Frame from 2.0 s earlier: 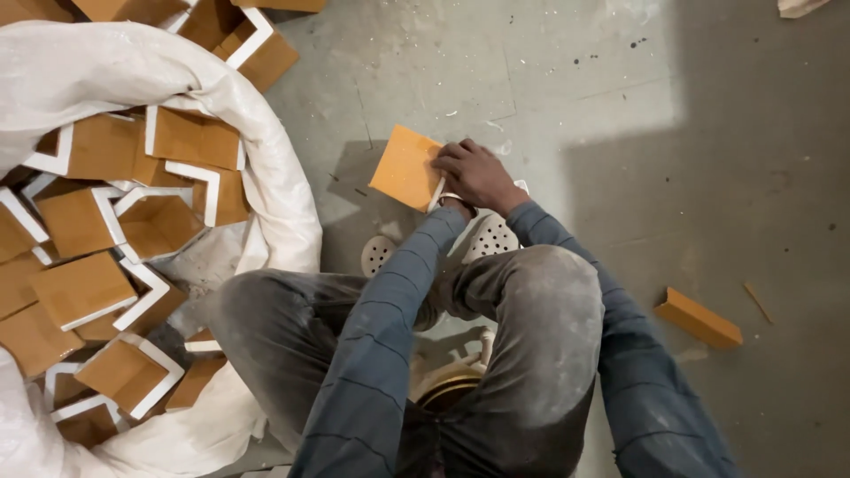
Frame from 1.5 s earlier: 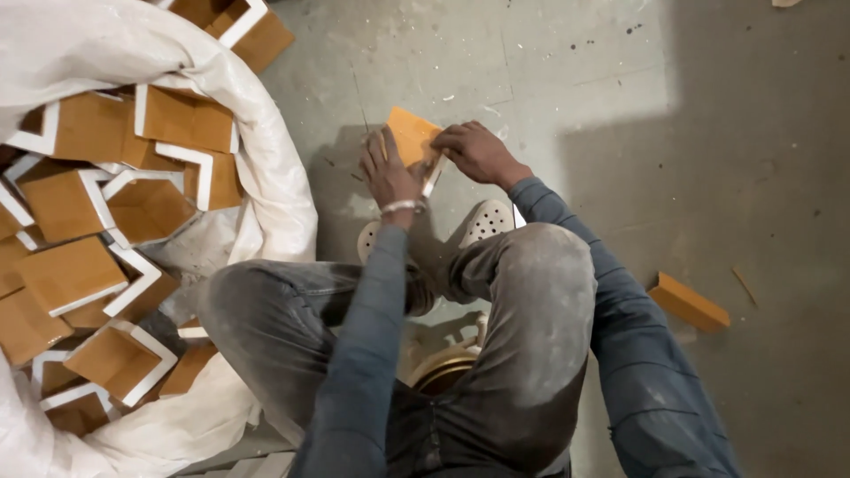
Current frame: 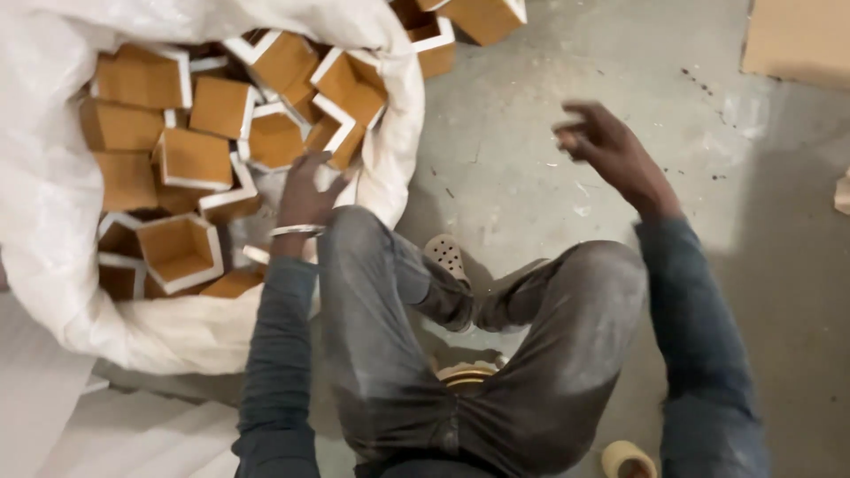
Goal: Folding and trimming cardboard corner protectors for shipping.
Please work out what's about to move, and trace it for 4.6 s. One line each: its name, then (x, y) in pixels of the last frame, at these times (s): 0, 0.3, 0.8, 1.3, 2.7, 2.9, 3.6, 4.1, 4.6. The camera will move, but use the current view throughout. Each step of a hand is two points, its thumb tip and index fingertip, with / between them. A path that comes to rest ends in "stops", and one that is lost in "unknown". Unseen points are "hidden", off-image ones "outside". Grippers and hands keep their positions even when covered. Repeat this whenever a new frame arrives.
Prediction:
orange cardboard corner protector with white foam: hidden (232, 295) (232, 295) (220, 303) (157, 218) (194, 149) (475, 126) (491, 124) (489, 124)
orange cardboard corner protector with white foam: hidden hidden hidden hidden (246, 218) (296, 151) (506, 182) stops
left hand: (350, 181)/(327, 159) (297, 277)/(270, 261) (324, 321)/(296, 314) (247, 304)/(208, 310) (213, 258)/(212, 242) (281, 180)/(272, 171) (494, 195)/(484, 166) stops
right hand: (564, 139)/(563, 107) (598, 231)/(594, 196) (578, 253)/(577, 221) (576, 250)/(580, 219) (584, 251)/(590, 223) (591, 247)/(597, 221) (614, 247)/(619, 223) stops

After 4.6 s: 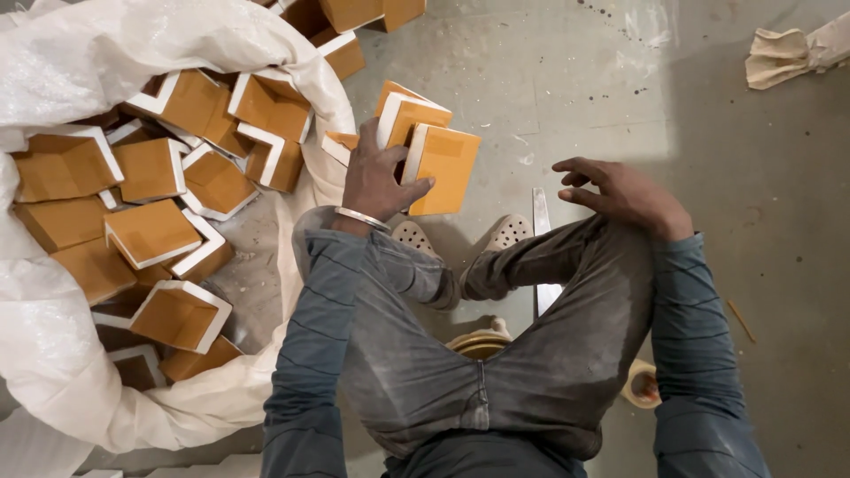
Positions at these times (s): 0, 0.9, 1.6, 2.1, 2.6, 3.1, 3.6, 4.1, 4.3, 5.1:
orange cardboard corner protector with white foam: (398, 117) (401, 119) (422, 118) (465, 134) (449, 133) (428, 129) (426, 138) (426, 165) (423, 172) (431, 190)
orange cardboard corner protector with white foam: (440, 169) (448, 173) (477, 176) (507, 212) (470, 238) (535, 173) (616, 117) (632, 160) (642, 207) (739, 235)
left hand: (430, 183)/(409, 155) (430, 183)/(409, 152) (443, 191)/(428, 158) (472, 216)/(465, 175) (470, 193)/(454, 164) (444, 167)/(435, 147) (438, 172)/(434, 154) (424, 185)/(439, 166) (423, 191)/(437, 176) (429, 210)/(445, 197)
right hand: (561, 193)/(557, 168) (560, 192)/(556, 166) (551, 194)/(547, 166) (515, 205)/(506, 163) (515, 221)/(510, 184) (564, 184)/(567, 150) (606, 144)/(627, 119) (636, 177)/(654, 154) (631, 218)/(643, 207) (568, 344)/(577, 337)

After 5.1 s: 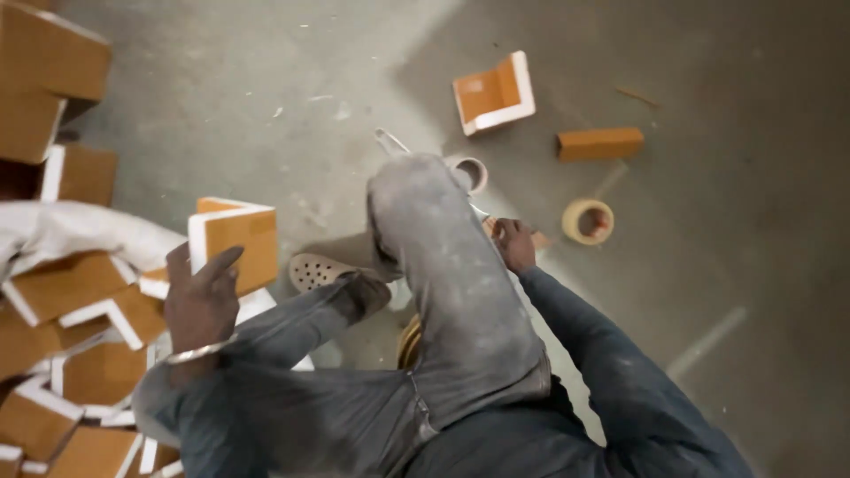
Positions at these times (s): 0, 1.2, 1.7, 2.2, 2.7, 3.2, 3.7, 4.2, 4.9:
orange cardboard corner protector with white foam: (228, 247) (293, 188) (345, 116) (358, 117) stops
long saw knife with wooden handle: (458, 197) (470, 150) (437, 117) (371, 116) (362, 116) stops
left hand: (236, 273)/(239, 250) (305, 212)/(276, 158) (377, 151)/(363, 113) (371, 153)/(365, 132) (371, 156)/(367, 135) (372, 158)/(364, 133) (379, 176)/(351, 132) (388, 178)/(354, 137) (381, 179)/(356, 138)
right hand: (496, 234)/(500, 222) (483, 222)/(485, 207) (458, 208)/(459, 196) (409, 186)/(412, 177) (400, 181)/(406, 171) stops

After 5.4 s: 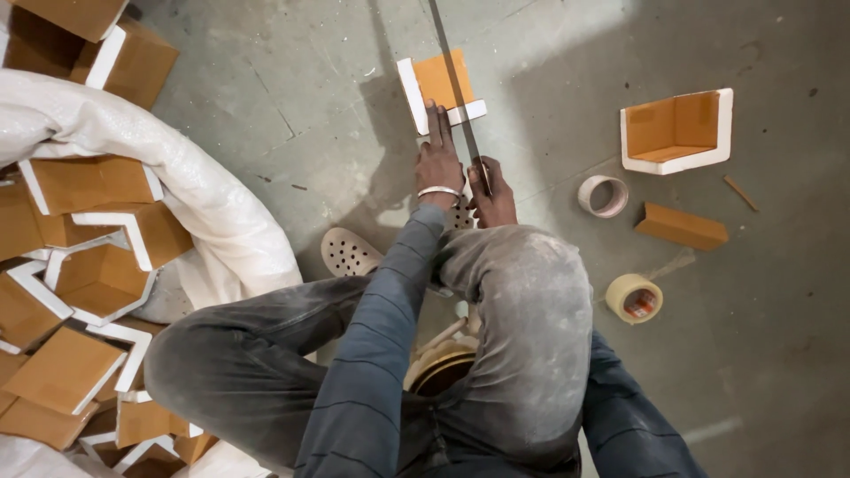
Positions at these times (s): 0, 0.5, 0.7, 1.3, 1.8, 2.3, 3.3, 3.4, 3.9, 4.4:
left hand: (450, 159)/(436, 107) (454, 158)/(436, 107) (450, 158)/(436, 107) (452, 158)/(436, 107) (455, 159)/(437, 105) (450, 154)/(436, 105) (448, 120)/(440, 105) (448, 120)/(441, 106) (446, 118)/(442, 107) (443, 109)/(441, 107)

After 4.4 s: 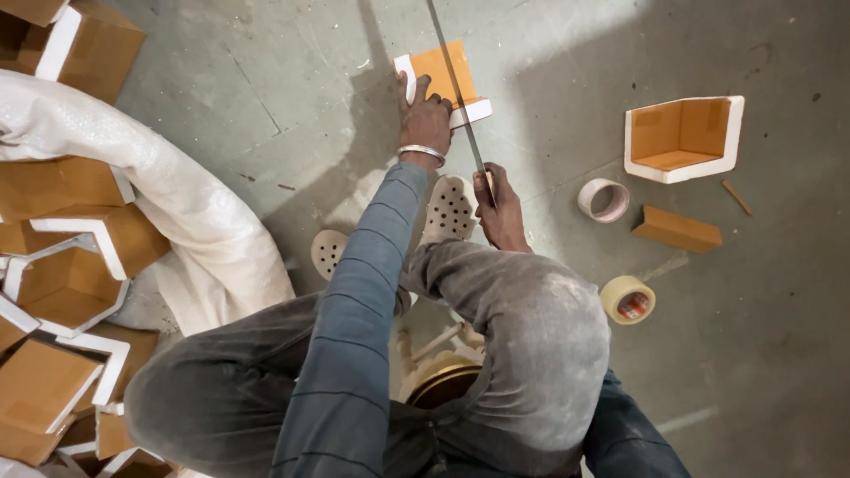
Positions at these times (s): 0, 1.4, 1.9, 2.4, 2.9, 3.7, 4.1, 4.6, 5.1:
orange cardboard corner protector with white foam: (442, 84) (441, 78) (434, 98) (444, 129) (443, 120) (450, 133) (449, 128) (464, 130) (459, 130)
long saw knife with wooden handle: (460, 97) (446, 64) (426, 74) (436, 103) (435, 90) (443, 82) (441, 70) (454, 75) (475, 137)
left hand: (446, 116)/(444, 112) (443, 110)/(444, 110) (440, 123)/(435, 115) (444, 152)/(437, 130) (433, 145)/(438, 135) (440, 143)/(436, 112) (444, 121)/(443, 108) (445, 87)/(446, 108) (433, 79)/(431, 104)
right hand: (475, 178)/(482, 171) (464, 140)/(469, 131) (457, 152)/(463, 131) (460, 169)/(468, 153) (461, 169)/(474, 155) (469, 156)/(483, 141) (470, 150)/(482, 140) (478, 166)/(491, 144) (499, 230)/(511, 205)

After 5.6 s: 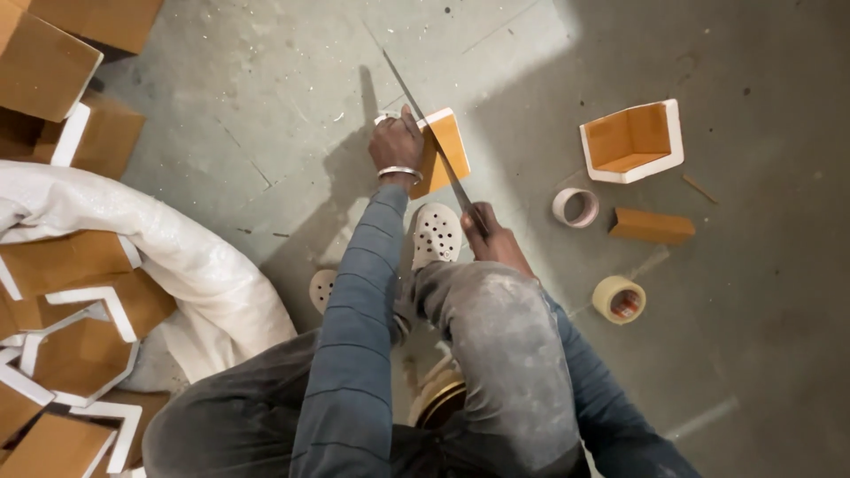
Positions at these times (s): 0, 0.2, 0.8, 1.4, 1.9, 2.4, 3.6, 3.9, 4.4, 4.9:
long saw knife with wooden handle: (434, 143) (424, 125) (431, 140) (437, 156) (414, 114) (429, 162) (416, 125) (440, 162) (426, 136) (432, 140)
left hand: (406, 108)/(406, 132) (404, 107)/(404, 131) (399, 103)/(399, 131) (393, 103)/(396, 133) (397, 103)/(395, 130) (381, 107)/(388, 135) (393, 103)/(394, 135) (393, 104)/(393, 135) (396, 101)/(395, 135) (403, 103)/(390, 95)
right hand: (464, 218)/(468, 216) (456, 202)/(460, 202) (458, 211)/(464, 201) (472, 230)/(478, 223) (453, 181)/(458, 172) (460, 224)/(465, 214) (456, 196)/(459, 182) (480, 236)/(486, 221) (472, 222)/(474, 201) (466, 209)/(469, 203)

